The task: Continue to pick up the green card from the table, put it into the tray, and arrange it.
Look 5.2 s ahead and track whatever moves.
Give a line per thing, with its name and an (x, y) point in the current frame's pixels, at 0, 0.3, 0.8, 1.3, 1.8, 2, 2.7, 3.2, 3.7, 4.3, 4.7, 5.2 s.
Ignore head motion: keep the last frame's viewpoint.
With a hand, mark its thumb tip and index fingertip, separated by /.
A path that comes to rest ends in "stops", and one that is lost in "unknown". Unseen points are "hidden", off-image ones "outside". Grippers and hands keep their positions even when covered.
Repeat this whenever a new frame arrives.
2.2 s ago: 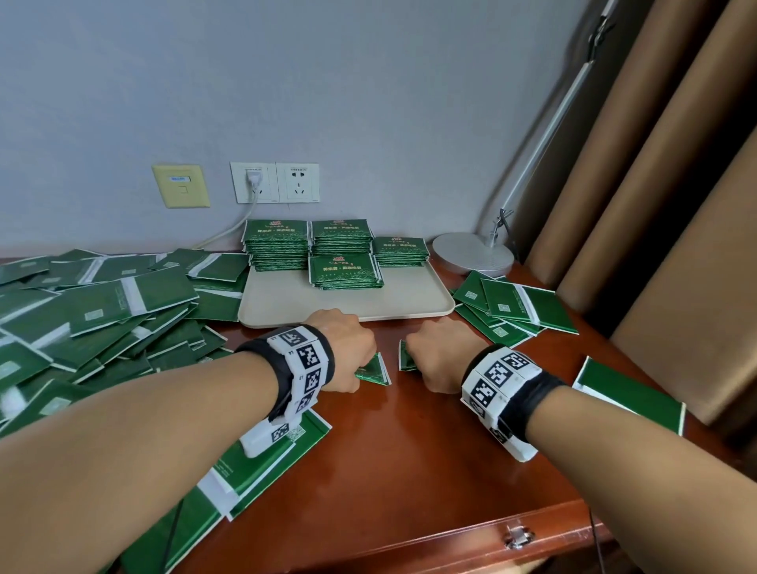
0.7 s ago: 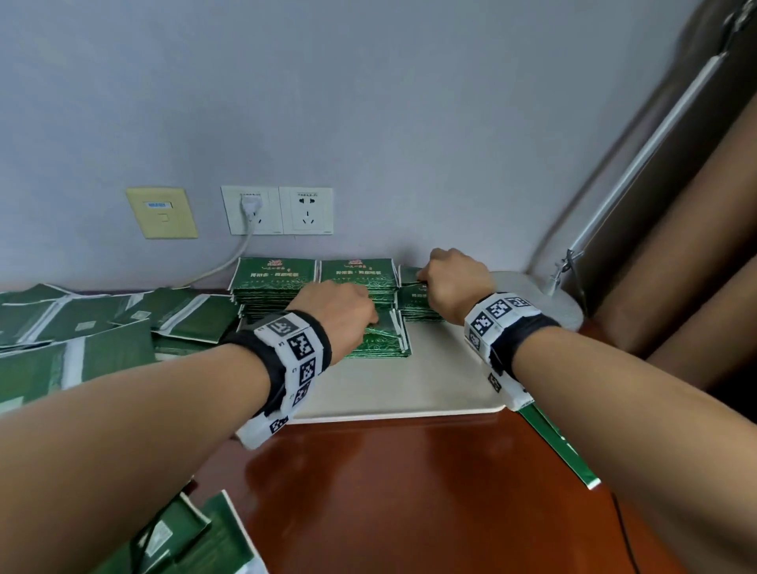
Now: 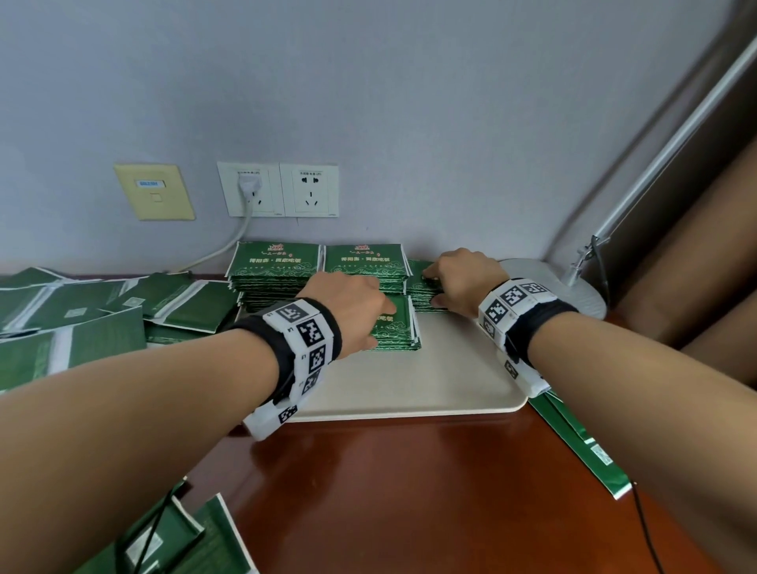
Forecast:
green card: (423, 271) (425, 269) (443, 274) stops
green card: (582, 447) (582, 447) (582, 447) (582, 447) (611, 494) (604, 509) (552, 564) (399, 572) (358, 557) (360, 551) (370, 506) (401, 527)
left hand: (381, 336)/(398, 302) (382, 337)/(398, 300) (482, 407)/(481, 357) outside/(644, 488) outside/(602, 512) outside/(612, 530) outside outside/(397, 571) outside/(386, 503) (387, 563)/(366, 491) (368, 492)/(381, 486) outside/(408, 525)
right hand: (434, 301)/(426, 275) (436, 303)/(430, 273) (563, 375)/(562, 327) outside outside/(718, 524) outside/(685, 533) outside/(625, 512) outside/(522, 541) outside/(475, 508) outside/(506, 520) (498, 521)/(480, 480) outside/(495, 533)

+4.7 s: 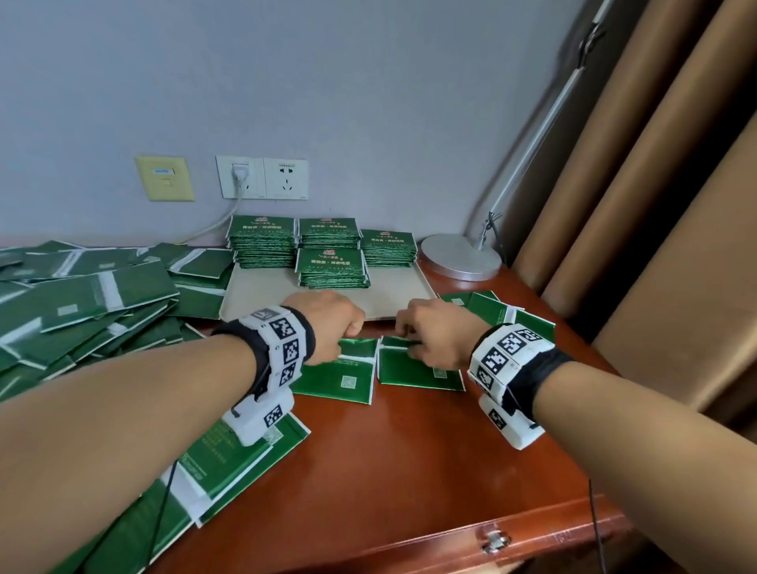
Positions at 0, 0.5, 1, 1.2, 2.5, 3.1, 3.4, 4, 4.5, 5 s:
green card: (416, 363) (397, 365) (387, 362) (384, 361) (382, 358) (384, 225) (381, 219) (376, 237) (376, 238) (387, 236)
green card: (337, 370) (357, 380) (356, 383) (361, 382) (360, 371) (333, 235) (340, 259) (342, 258) (344, 257) (358, 268)
left hand: (335, 344)/(342, 336) (338, 404)/(360, 365) (321, 403)/(364, 360) (345, 403)/(364, 360) (344, 369)/(354, 360) (335, 233)/(338, 226) (336, 250)/(346, 245) (340, 270)/(353, 251) (341, 266)/(355, 247) (364, 281)/(376, 252)
right hand: (410, 350)/(401, 335) (424, 391)/(411, 365) (422, 395)/(404, 358) (411, 393)/(400, 356) (400, 373)/(396, 355) (399, 225)/(395, 222) (397, 217)/(388, 216) (379, 248)/(375, 236) (381, 251)/(371, 233) (410, 256)/(405, 234)

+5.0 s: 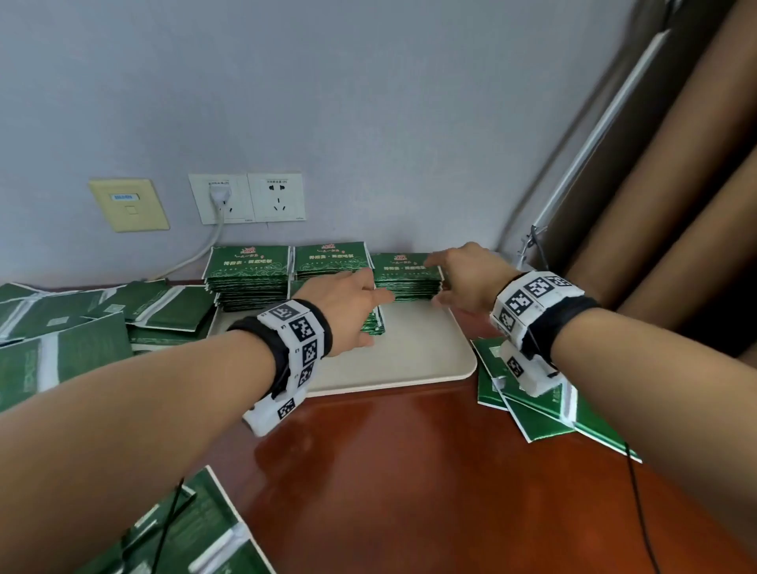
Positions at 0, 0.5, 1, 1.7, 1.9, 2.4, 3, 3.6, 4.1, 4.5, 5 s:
green card: (369, 312) (332, 302) stops
green card: (568, 406) (573, 396) (615, 475) (546, 532) (496, 505) (472, 491) (473, 490) (463, 483) (435, 458) (418, 455) (417, 457)
green card: (488, 391) (535, 425) (532, 445) (398, 508) (348, 507) (345, 490) (341, 487) (351, 475) (384, 469) (394, 485) (397, 481)
left hand: (377, 336)/(392, 293) (535, 449)/(534, 409) (541, 483)/(552, 444) (411, 506)/(404, 524) (367, 481)/(383, 483) (342, 487)/(364, 412) (348, 486)/(356, 399) (351, 438)/(367, 398) (371, 505)/(373, 438) (354, 478)/(372, 455) (354, 459)/(368, 465)
right hand: (436, 297)/(427, 265) (575, 429)/(567, 378) (571, 445)/(585, 396) (490, 491)/(523, 453) (446, 479)/(464, 436) (429, 472)/(438, 414) (428, 473)/(434, 412) (428, 452)/(434, 412) (470, 479)/(454, 434) (444, 478)/(433, 434) (441, 472)/(428, 435)

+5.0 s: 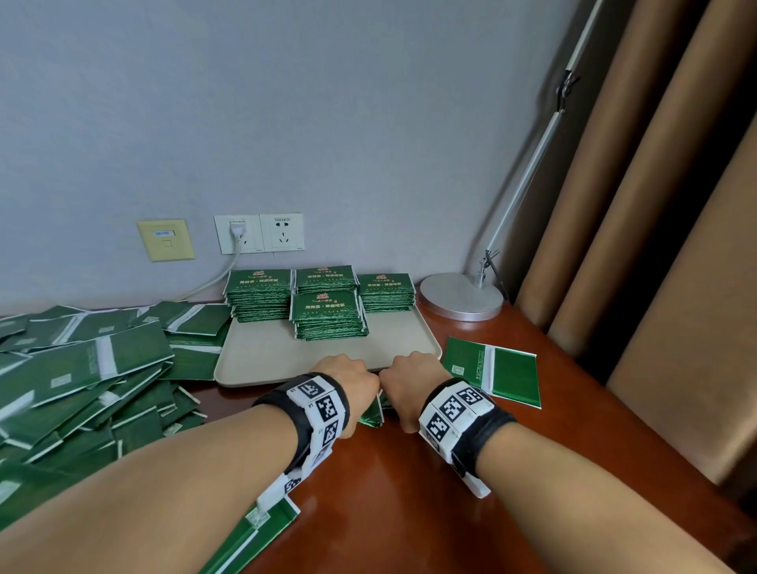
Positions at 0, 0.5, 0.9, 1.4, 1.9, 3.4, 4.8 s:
green card: (387, 400) (391, 398) (405, 356) (376, 253) (370, 273) (383, 283) (383, 283)
green card: (371, 412) (369, 414) (356, 358) (338, 282) (339, 296) (323, 306) (323, 306)
green card: (492, 370) (492, 370) (492, 370) (492, 370) (492, 370) (470, 426) (389, 457)
green card: (247, 527) (247, 527) (247, 527) (247, 527) (247, 527) (247, 527) (230, 541)
left hand: (343, 410)/(352, 406) (344, 414)/(347, 413) (345, 356)/(342, 358) (315, 280)/(322, 281) (326, 310)/(338, 302) (279, 439)/(282, 454) (256, 470)/(226, 486)
right hand: (408, 420)/(398, 396) (410, 413)/(402, 389) (427, 350)/(419, 353) (402, 264)/(393, 259) (384, 291)/(383, 279) (441, 421)/(440, 394) (375, 448)/(375, 432)

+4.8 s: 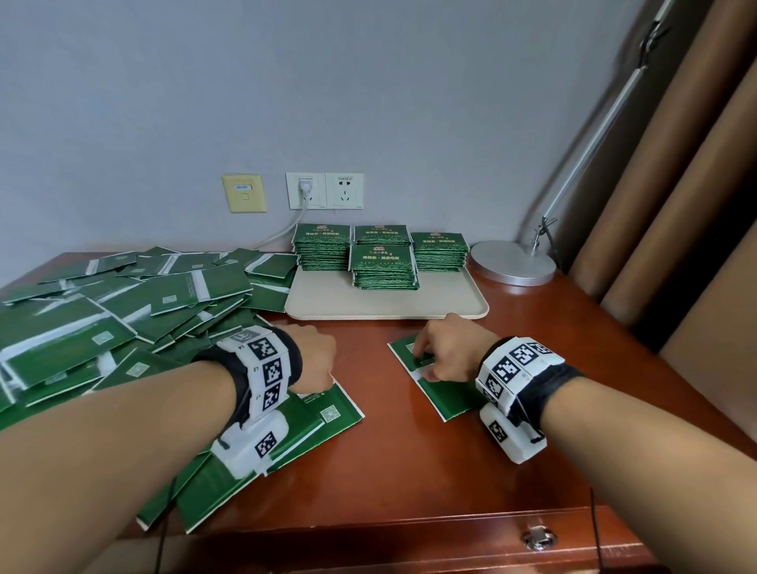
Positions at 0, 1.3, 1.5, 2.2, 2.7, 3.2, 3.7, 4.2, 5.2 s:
green card: (438, 379) (471, 378) (471, 377) (472, 376) (470, 373) (461, 366) (442, 370) (439, 373) (436, 371)
green card: (305, 424) (374, 386) (373, 384) (373, 383) (375, 380) (388, 370) (401, 371) (404, 375) (405, 364)
left hand: (325, 377)/(302, 383) (380, 354)/(403, 350) (381, 360)/(391, 344) (378, 362)/(389, 325) (382, 362)/(387, 326) (383, 362)/(390, 344) (374, 393)/(388, 358) (375, 392)/(390, 355) (379, 370)/(394, 354)
right hand: (424, 376)/(423, 364) (464, 364)/(457, 354) (459, 365)/(454, 348) (455, 366)/(449, 334) (450, 362)/(443, 341) (456, 368)/(458, 349) (470, 386)/(463, 368) (473, 387)/(462, 371) (463, 386)/(457, 371)

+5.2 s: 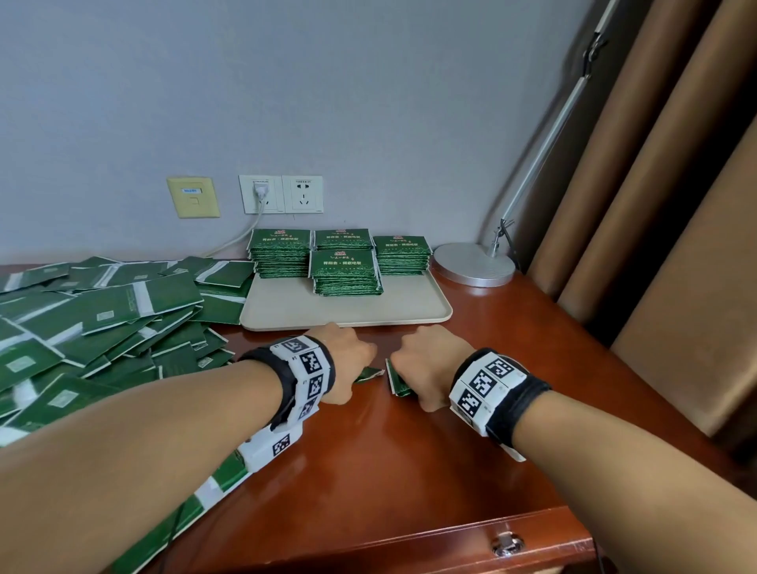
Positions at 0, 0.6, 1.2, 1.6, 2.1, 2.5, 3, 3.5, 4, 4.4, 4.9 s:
green card: (399, 380) (403, 369) (395, 219) (386, 236) (389, 240) stops
green card: (368, 374) (361, 371) (357, 236) (356, 257) (359, 257) (361, 256) (361, 254) (347, 255) stops
green card: (208, 492) (208, 492) (208, 492) (208, 492) (208, 492) (208, 492) (208, 492) (208, 492) (208, 492) (211, 476) (313, 421)
green card: hidden hidden hidden hidden hidden hidden hidden hidden (107, 453) (129, 455) (230, 393)
left hand: (340, 382)/(357, 363) (339, 365)/(352, 363) (347, 229)/(353, 227) (351, 253)/(358, 247) (349, 280)/(362, 251) (355, 283)/(361, 251) (355, 279)/(359, 246) (342, 275)/(342, 243) (224, 339)/(208, 325) (194, 408)/(186, 396) (244, 398)/(273, 381)
right hand: (427, 393)/(420, 378) (425, 367)/(416, 360) (411, 226)/(399, 224) (401, 242)/(389, 237) (391, 262)/(387, 237) (396, 257)/(388, 236) (393, 257)/(393, 234) (407, 250)/(397, 226) (257, 324)/(257, 297) (220, 452)/(262, 403) (330, 406)/(347, 369)

